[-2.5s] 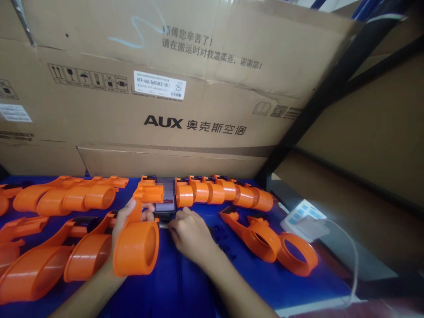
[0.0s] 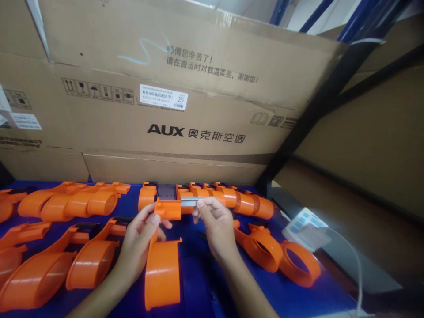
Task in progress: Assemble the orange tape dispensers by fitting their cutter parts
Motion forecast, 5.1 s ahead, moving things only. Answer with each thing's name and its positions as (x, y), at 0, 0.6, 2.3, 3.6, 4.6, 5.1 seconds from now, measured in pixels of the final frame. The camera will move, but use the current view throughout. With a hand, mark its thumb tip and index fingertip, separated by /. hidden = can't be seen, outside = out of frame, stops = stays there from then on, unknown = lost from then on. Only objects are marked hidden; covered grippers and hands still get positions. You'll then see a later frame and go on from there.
orange tape dispenser body: (163, 261) (164, 258) (147, 252) (166, 264) (159, 263) (160, 263)
serrated metal blade: (190, 201) (187, 201) (162, 196) (169, 206) stops
black roller: hidden hidden (176, 231) (171, 213) (167, 211) (167, 212)
left hand: (160, 210)/(163, 207) (162, 210)/(165, 206) (149, 205)/(151, 226) (172, 222)/(167, 207) (170, 221)/(166, 214) (169, 220)/(166, 214)
right hand: (198, 199)/(198, 206) (194, 201)/(194, 209) (175, 232)/(171, 227) (180, 220)/(173, 205) (213, 242)/(215, 244) (189, 230)/(190, 228)

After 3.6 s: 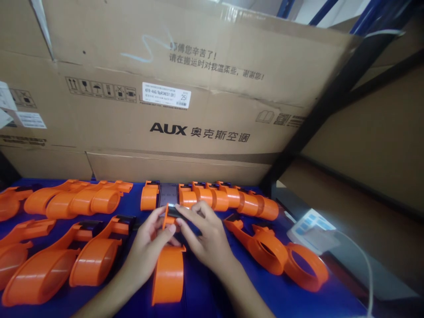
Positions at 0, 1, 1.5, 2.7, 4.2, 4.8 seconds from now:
right hand: (182, 220)/(176, 205) (215, 243)/(218, 244) (192, 230)/(192, 228) (187, 219)/(192, 221) (185, 224)/(187, 230) (183, 226)/(187, 232)

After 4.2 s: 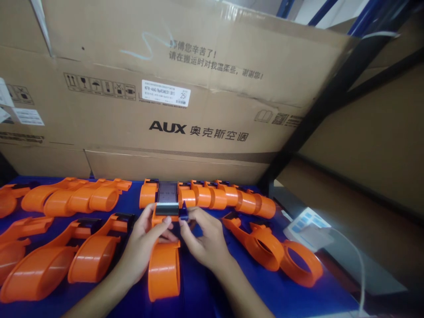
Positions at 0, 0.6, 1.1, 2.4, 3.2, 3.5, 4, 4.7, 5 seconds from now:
orange tape dispenser body: (164, 261) (166, 260) (160, 269) (145, 247) (151, 254) (152, 254) (158, 257) (167, 262) (174, 248)
blue plastic side cap: (184, 213) (182, 216) (180, 219) (133, 198) (139, 201) (141, 201) (148, 206) (158, 212) (157, 211)
small blue plastic clip: hidden hidden hidden hidden hidden (180, 226) (198, 209) (188, 206) (188, 202)
left hand: (170, 215)/(166, 210) (173, 217)/(169, 207) (173, 219)/(167, 203) (130, 194)/(157, 204) (141, 200)/(162, 210) (144, 201)/(165, 207) unknown
right hand: (184, 221)/(185, 227) (182, 223)/(186, 229) (190, 215)/(190, 215) (172, 258)/(181, 245) (175, 243)/(185, 242) (180, 224)/(183, 232) (193, 204)/(196, 216) (187, 207)/(185, 204) (193, 210)/(191, 199)

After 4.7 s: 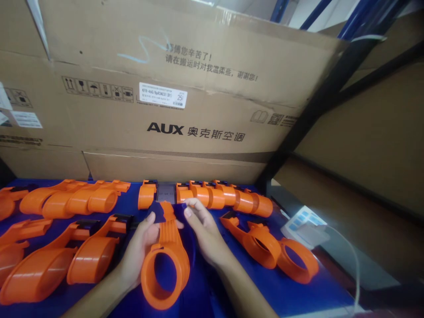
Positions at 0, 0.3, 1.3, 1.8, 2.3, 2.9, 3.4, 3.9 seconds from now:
orange tape dispenser body: (166, 261) (172, 247) (156, 215) (154, 220) (153, 220) (189, 227) (182, 219) hidden
blue plastic side cap: (156, 212) (156, 212) hidden hidden hidden (214, 195) (209, 189) hidden
small blue plastic clip: (186, 206) (186, 202) (174, 206) (169, 214) (167, 214) hidden hidden hidden
left hand: (157, 210)/(178, 216) (159, 212)/(163, 203) (164, 218)/(158, 198) (167, 220)/(155, 205) (166, 219)/(154, 205) (180, 245)/(175, 204) (180, 235)/(175, 202) unknown
right hand: (185, 207)/(183, 204) (191, 210)/(189, 199) (169, 238)/(177, 201) (167, 242)/(172, 207) (166, 244)/(171, 208) (215, 204)/(194, 209) (218, 202)/(195, 194) (225, 203)/(196, 201)

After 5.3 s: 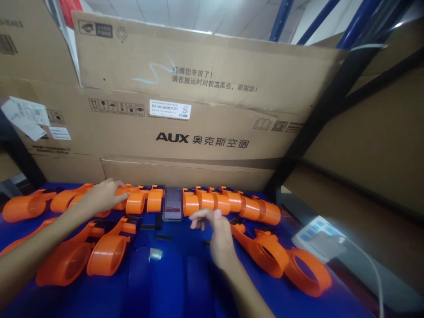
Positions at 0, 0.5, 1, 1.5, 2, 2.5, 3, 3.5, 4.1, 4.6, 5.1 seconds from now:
orange tape dispenser body: (117, 199) (153, 199) (186, 232) (160, 200) (160, 204) (160, 218) (157, 231) (161, 251) (162, 253) (165, 255) (169, 252)
serrated metal blade: (156, 254) (156, 254) (155, 252) (155, 250) (172, 242) (174, 238) (176, 234) (195, 203) (194, 204) (193, 205) (186, 201)
left hand: (129, 192)/(126, 186) (157, 208)/(159, 187) (186, 220)/(192, 200) (158, 200)/(154, 181) (158, 203)/(155, 186) (159, 208)/(160, 200) (159, 202)/(161, 205) (170, 209)/(168, 210) (171, 207)/(169, 212) (173, 211)/(174, 209) (171, 210)/(170, 208)
right hand: (218, 208)/(190, 220) (201, 204)/(192, 202) (212, 197)/(209, 216) (159, 262)/(156, 250) (183, 246)/(182, 243) (180, 238)/(180, 240) (184, 237)/(182, 238) (196, 204)/(192, 207) (196, 205)/(192, 214) (193, 207)/(190, 210) (199, 207)/(196, 209)

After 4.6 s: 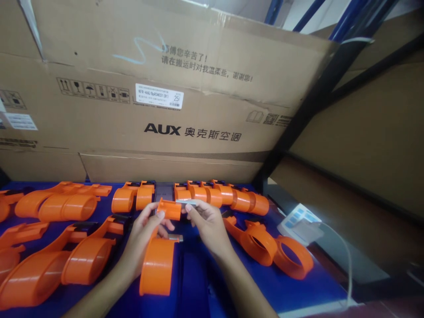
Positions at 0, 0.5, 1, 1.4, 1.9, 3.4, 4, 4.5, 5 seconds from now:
orange tape dispenser body: (158, 256) (161, 253) (165, 256) (153, 256) (147, 246) (159, 254) (154, 253) stops
serrated metal blade: (186, 202) (179, 199) (174, 202) (167, 200) (157, 193) (165, 198) (161, 196) stops
black roller: hidden hidden hidden hidden (191, 220) (166, 204) (160, 201) stops
left hand: (165, 209)/(166, 207) (162, 208)/(161, 206) (168, 211)/(166, 209) (162, 209)/(160, 208) (152, 204)/(146, 202) (165, 217)/(161, 213) (161, 213)/(157, 211) (163, 214)/(159, 208) (161, 212)/(156, 207)
right hand: (186, 204)/(183, 207) (192, 204)/(190, 206) (187, 207)/(185, 215) (187, 211)/(183, 216) (193, 223)/(190, 219) (200, 201)/(202, 222) (193, 268)/(207, 270) (187, 210)/(182, 229) (186, 239)/(184, 225)

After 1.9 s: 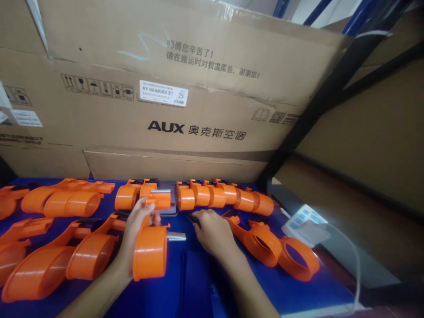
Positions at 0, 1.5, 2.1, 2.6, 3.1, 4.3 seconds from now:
orange tape dispenser body: (150, 244) (162, 252) (157, 251) (158, 252) (158, 250) (163, 253)
serrated metal blade: (160, 191) (169, 196) (164, 194) (166, 194) (164, 193) (166, 198)
black roller: (193, 218) (169, 202) (163, 199) (165, 200) (163, 199) (166, 204)
left hand: (155, 202)/(149, 199) (168, 215)/(164, 211) (164, 211)/(160, 209) (166, 212)/(162, 206) (164, 210)/(159, 205) (170, 208)/(166, 204)
right hand: (196, 221)/(192, 218) (204, 199)/(205, 221) (197, 267)/(210, 269) (191, 209)/(185, 227) (189, 238)/(186, 223) (191, 207)/(188, 203)

